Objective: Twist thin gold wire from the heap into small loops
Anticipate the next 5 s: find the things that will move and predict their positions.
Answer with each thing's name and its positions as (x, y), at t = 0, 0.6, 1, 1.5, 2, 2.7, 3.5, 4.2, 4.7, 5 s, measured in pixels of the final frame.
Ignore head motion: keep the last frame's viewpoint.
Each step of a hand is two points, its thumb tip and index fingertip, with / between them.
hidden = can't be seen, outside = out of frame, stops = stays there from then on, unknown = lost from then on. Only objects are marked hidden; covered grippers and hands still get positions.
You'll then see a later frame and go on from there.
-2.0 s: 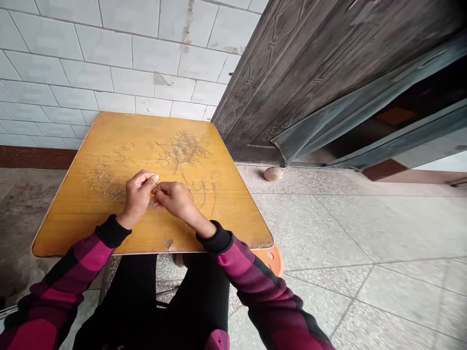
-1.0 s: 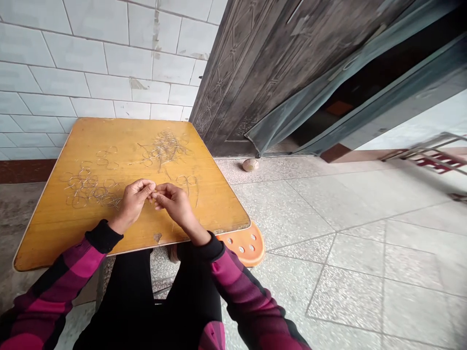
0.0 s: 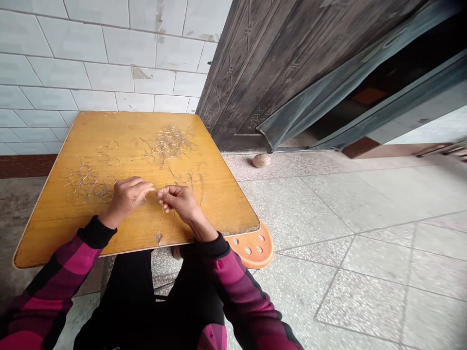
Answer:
thin gold wire: (162, 207) (152, 194) (152, 194) (151, 192) (154, 191) (157, 199) (147, 203) (160, 213) (155, 215) (155, 212)
left hand: (153, 188)/(153, 189) (148, 184)/(148, 191) (147, 184)/(151, 185) (143, 183)/(147, 185) (148, 182)/(151, 188) (147, 179)/(149, 183) (148, 185)/(144, 187) (166, 199)/(160, 205) (150, 186)/(150, 187) (149, 185)/(149, 186)
right hand: (156, 193)/(159, 198) (150, 189)/(153, 195) (151, 190)/(155, 195) (149, 191)/(153, 195) (155, 188)/(156, 190) (154, 199)/(156, 204) (147, 214)/(150, 220) (160, 213)/(165, 222) (158, 215)/(163, 224) (170, 217)/(165, 204)

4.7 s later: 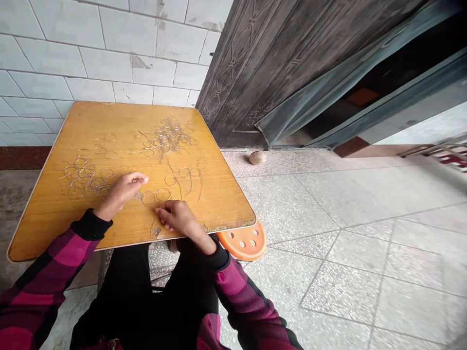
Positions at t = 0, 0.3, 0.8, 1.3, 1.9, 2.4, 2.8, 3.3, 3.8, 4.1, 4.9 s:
thin gold wire: (154, 209) (154, 206) (154, 206) (154, 206) (168, 191) (171, 191) (169, 193) (167, 198) (169, 195) (171, 195) (177, 161)
hooked wire piece: (190, 180) (190, 180) (187, 157) hidden hidden hidden hidden hidden hidden hidden hidden
left hand: (149, 179)/(149, 181) (149, 179)/(148, 180) (150, 182)/(151, 183) (148, 180)/(148, 181) (148, 182)/(148, 184) (151, 186)/(150, 188) (150, 187)/(150, 190) (153, 183)/(154, 184) (147, 179)/(148, 178) (140, 172)/(140, 171) (123, 175)/(119, 180)
right hand: (157, 209)/(162, 218) (169, 211)/(164, 198) (189, 172)/(180, 165) (171, 191)/(164, 184) (173, 208)/(168, 203) (171, 184)/(172, 185) (167, 183)/(168, 182) (162, 187)/(163, 189) (179, 196)/(177, 197) (171, 220)/(173, 219) (178, 168)/(174, 170)

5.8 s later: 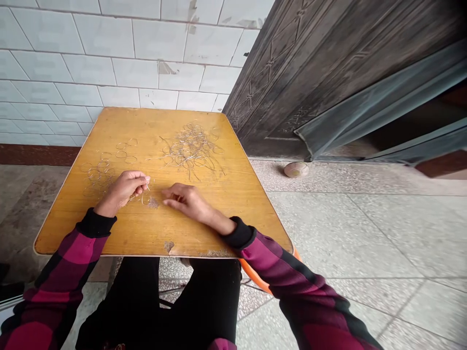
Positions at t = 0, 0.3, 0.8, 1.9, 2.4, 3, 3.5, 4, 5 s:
thin gold wire: (144, 191) (144, 190) (157, 191) (171, 197) (168, 195) (167, 190) (155, 181) (161, 182) (161, 184)
left hand: (150, 180)/(146, 186) (150, 176)/(147, 182) (154, 189)/(152, 195) (167, 204)/(165, 208) (168, 200)/(167, 205) (166, 194)/(164, 198) (156, 178)/(155, 180) (157, 182)/(156, 178) (164, 195)/(162, 195)
right hand: (163, 202)/(162, 195) (151, 201)/(154, 204) (170, 177)/(170, 187) (170, 192)/(175, 194) (169, 185)/(170, 186) (166, 188)/(169, 182) (161, 185)/(160, 186) (164, 186)/(165, 190) (170, 186)/(165, 186)

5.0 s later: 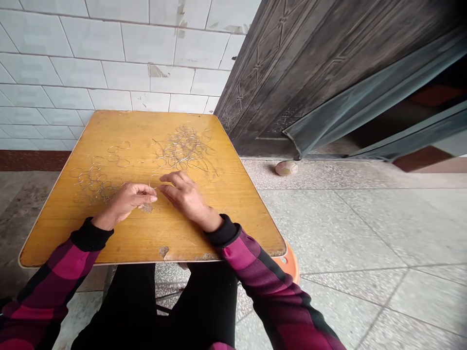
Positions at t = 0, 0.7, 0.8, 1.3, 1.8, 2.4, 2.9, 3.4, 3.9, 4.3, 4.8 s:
thin gold wire: (153, 188) (152, 190) (152, 190) (147, 189) (146, 184) (140, 153) (155, 180) (152, 181) (163, 180) (165, 185) (167, 193)
left hand: (157, 198)/(155, 198) (153, 187)/(149, 194) (153, 188)/(149, 196) (146, 181)/(145, 190) (141, 174)/(141, 181) (136, 144)/(134, 153) (151, 163)/(147, 172) (146, 161)/(142, 170) (160, 170)/(157, 177) (162, 171)/(162, 177) (162, 171)/(164, 178)
right hand: (163, 189)/(159, 189) (160, 191)/(156, 190) (159, 191)/(154, 191) (158, 190)/(160, 198) (155, 200)/(156, 206) (148, 205)/(151, 211) (162, 195)/(161, 191) (154, 203)/(158, 204) (169, 179)/(170, 184) (164, 185)/(165, 185) (165, 183)/(166, 187)

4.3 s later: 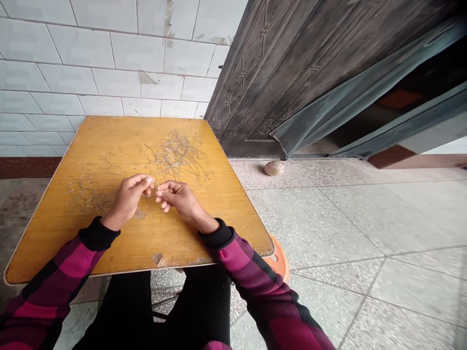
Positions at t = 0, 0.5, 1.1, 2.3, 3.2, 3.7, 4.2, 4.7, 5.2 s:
thin gold wire: (157, 193) (160, 200) (157, 207) (160, 202) (157, 209) (163, 216) (160, 206) (154, 200) (148, 192)
left hand: (154, 179)/(154, 185) (154, 179)/(156, 186) (157, 182)/(159, 190) (150, 179)/(154, 185) (155, 182)/(156, 184) (160, 199)/(159, 201) (158, 188)/(156, 190) (153, 185)/(153, 186) (144, 176)/(142, 177)
right hand: (156, 193)/(157, 192) (157, 190)/(158, 194) (158, 196)/(160, 198) (159, 190)/(158, 192) (157, 195)/(156, 194) (158, 205)/(157, 203) (155, 198)/(156, 198) (153, 196)/(154, 196) (147, 202)/(150, 202)

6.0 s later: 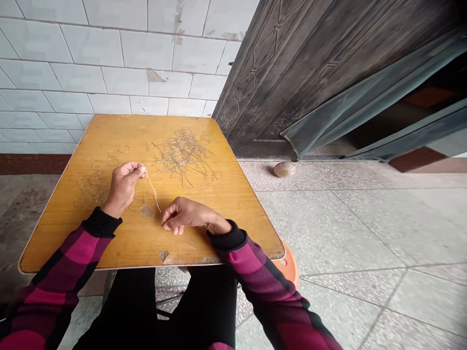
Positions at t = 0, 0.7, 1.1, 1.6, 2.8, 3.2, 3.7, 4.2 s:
thin gold wire: (153, 191) (166, 199) (169, 198) (170, 204) (170, 203) (170, 203) (173, 202) (207, 212)
left hand: (148, 170)/(146, 170) (164, 182)/(161, 181) (158, 176)/(157, 179) (159, 177)/(156, 183) (160, 177)/(156, 185) (159, 177)/(157, 184) (161, 179)/(158, 186) (174, 192)/(171, 193)
right hand: (165, 223)/(166, 222) (162, 193)/(164, 195) (165, 190)/(168, 191) (168, 194)/(163, 189) (164, 194)/(161, 192) (165, 195)/(162, 189) (172, 198)/(177, 206) (201, 203)/(207, 212)

